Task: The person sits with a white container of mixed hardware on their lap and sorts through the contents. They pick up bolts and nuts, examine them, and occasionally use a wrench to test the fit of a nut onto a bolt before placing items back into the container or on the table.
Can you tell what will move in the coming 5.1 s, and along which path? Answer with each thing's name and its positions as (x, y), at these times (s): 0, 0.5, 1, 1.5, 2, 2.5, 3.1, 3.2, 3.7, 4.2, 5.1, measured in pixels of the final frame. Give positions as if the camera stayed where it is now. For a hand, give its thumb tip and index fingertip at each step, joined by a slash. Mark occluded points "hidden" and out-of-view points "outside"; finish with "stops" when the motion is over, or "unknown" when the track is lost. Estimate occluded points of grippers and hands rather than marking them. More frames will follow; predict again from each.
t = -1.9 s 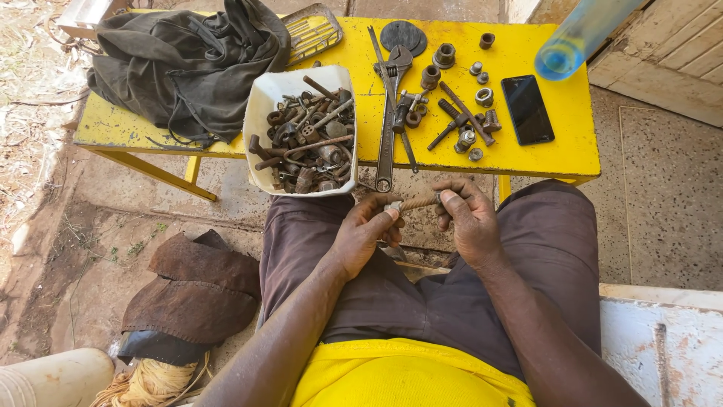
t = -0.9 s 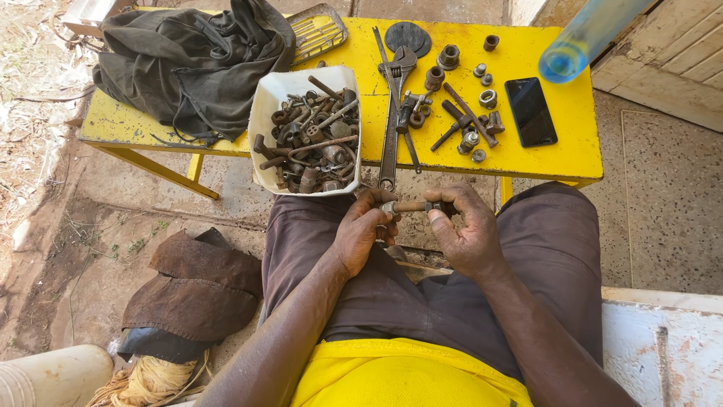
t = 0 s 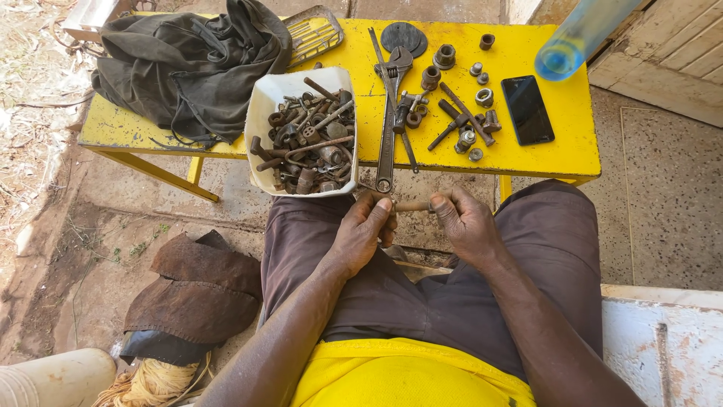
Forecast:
large rusty bolt: (415, 206) (414, 207) (415, 205) (415, 208) (423, 214) (423, 211) (424, 208) (422, 210) (421, 209) (422, 209) (346, 169)
silver hex nut: (386, 206) (387, 205) (390, 206) (392, 208) (400, 217) (398, 213) (399, 209) (398, 212) (396, 211) (397, 211) (325, 174)
left hand: (387, 202)/(396, 208) (389, 209)/(393, 195) (387, 198)/(398, 204) (390, 220)/(397, 195) (364, 220)/(371, 211) (343, 174)/(323, 143) (307, 140)/(312, 127) (307, 141)/(311, 127) (304, 133)/(298, 117) (315, 113)/(308, 87) (268, 94)/(285, 84)
right hand: (439, 195)/(433, 209) (444, 192)/(429, 204) (445, 193)/(431, 206) (446, 194)/(432, 206) (452, 194)/(440, 217) (457, 194)/(439, 199) (456, 195)/(443, 190) (455, 196)/(444, 188) (455, 193)/(441, 187) (451, 194)/(438, 206) (367, 154)/(376, 173)

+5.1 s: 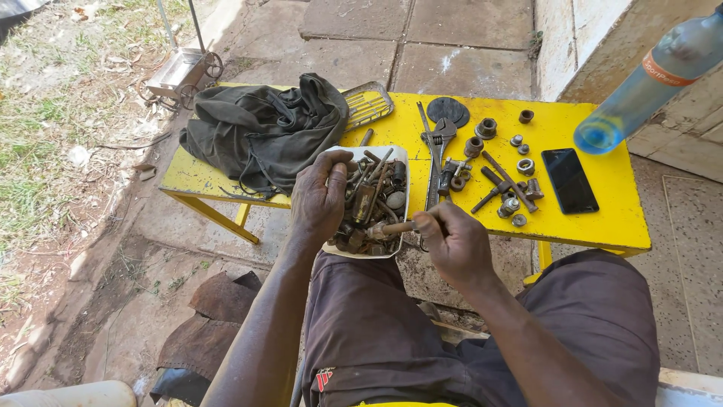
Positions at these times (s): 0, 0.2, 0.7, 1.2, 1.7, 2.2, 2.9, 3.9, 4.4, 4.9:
large rusty bolt: (398, 228) (397, 228) (385, 218) stops
left hand: (338, 162)/(352, 154) (358, 179)/(362, 167) (367, 192)/(358, 176) (365, 181)/(355, 170) (366, 183)/(355, 173) (363, 180)/(353, 170) (340, 176)/(355, 163) (339, 173)/(354, 162) (300, 169)/(302, 145) (321, 181)/(333, 154)
right hand: (422, 219)/(427, 235) (403, 206)/(420, 226) (407, 203)/(412, 197) (556, 178)/(591, 165) (556, 182)/(596, 157) (415, 201)/(410, 191) (339, 224)/(353, 200) (348, 225)/(346, 192) (359, 185)/(372, 162) (376, 156)/(363, 157)

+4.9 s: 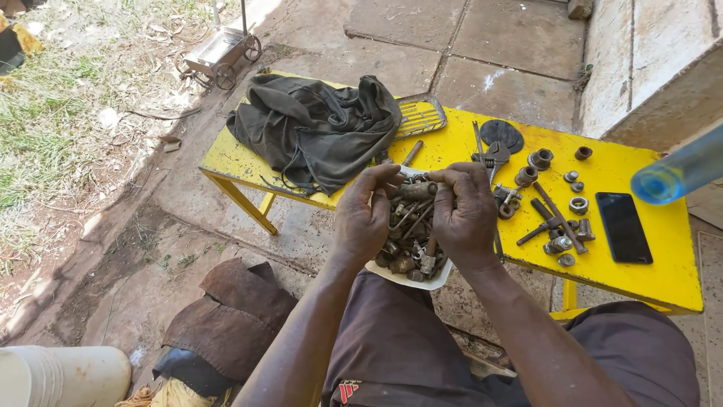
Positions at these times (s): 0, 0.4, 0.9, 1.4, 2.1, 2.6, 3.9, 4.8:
white plastic container of hardware: (409, 226) (409, 226) (409, 226) (409, 226) (409, 226) (415, 222) (411, 234) (411, 241)
grey cylindrical metal fitting: (416, 191) (420, 188) (423, 183) (423, 185) (435, 184) (428, 187) hidden hidden
left hand: (380, 190)/(400, 165) (409, 217)/(413, 206) (411, 201)/(413, 196) (412, 200)/(413, 193) (411, 195)/(416, 190) (389, 200)/(410, 176) (422, 244)/(419, 223) (436, 239)/(423, 233)
right hand: (446, 175)/(432, 174) (445, 172)/(432, 176) (449, 164)/(435, 167) (450, 170)/(437, 170) (466, 181)/(463, 170) (506, 214)/(499, 206) (464, 189)/(450, 181) (463, 200)/(451, 189)

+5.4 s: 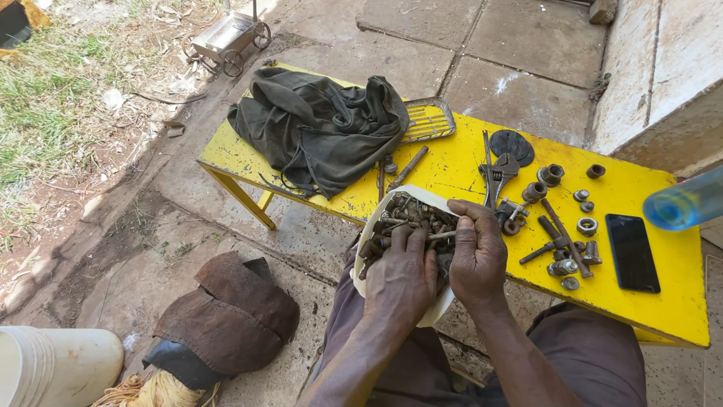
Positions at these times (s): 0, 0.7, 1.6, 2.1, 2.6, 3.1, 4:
left hand: (428, 252)/(424, 236) (416, 266)/(419, 256) (410, 250)/(403, 230) (402, 247)/(407, 232) (398, 276)/(408, 248) (412, 248)/(418, 214) (413, 259)/(417, 243)

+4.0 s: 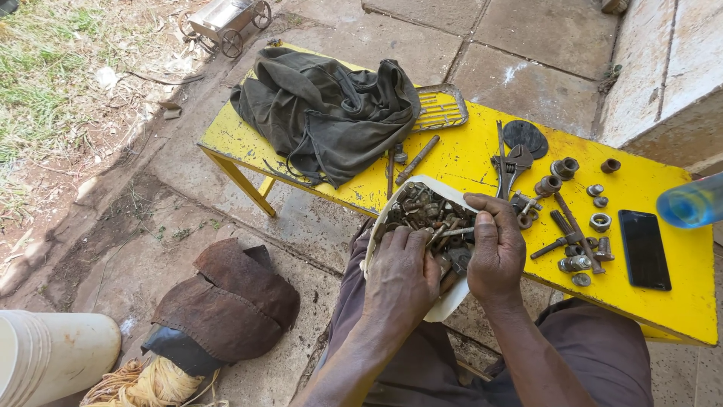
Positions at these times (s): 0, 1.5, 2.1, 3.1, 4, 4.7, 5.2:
left hand: (425, 252)/(429, 235) (433, 256)/(431, 229) (433, 267)/(441, 243) (459, 247)/(448, 219) (447, 200)/(444, 173) (428, 191)/(438, 171) (431, 190)/(439, 170)
right hand: (492, 213)/(470, 201) (489, 213)/(471, 201) (491, 213)/(471, 201) (496, 194)/(467, 189) (480, 227)/(470, 206) (425, 237)/(434, 200) (390, 249)/(414, 212)

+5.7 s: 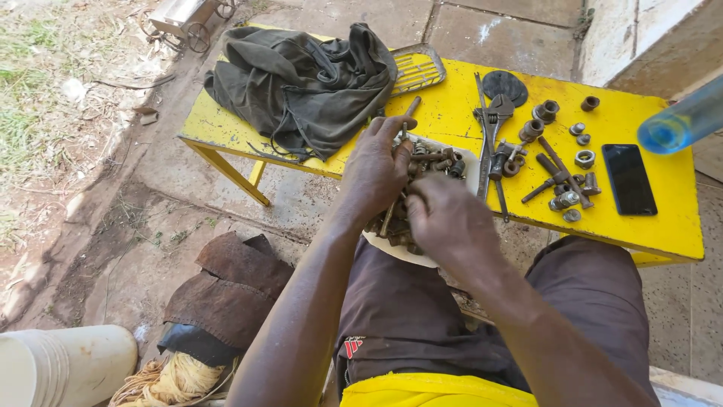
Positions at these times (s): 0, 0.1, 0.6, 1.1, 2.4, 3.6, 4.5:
silver hex nut: hidden hidden hidden hidden hidden (445, 210) (460, 201)
left hand: (410, 144)/(415, 124) (410, 144)/(415, 122) (409, 142)/(411, 124) (408, 141)/(412, 122) (444, 226)/(454, 195) (430, 177)/(430, 142) (429, 187)/(408, 175)
right hand: (410, 200)/(412, 192) (415, 204)/(423, 183) (412, 201)/(403, 193) (431, 246)/(421, 234) (463, 139)/(444, 134) (463, 135)/(444, 130) (487, 159)/(470, 149)

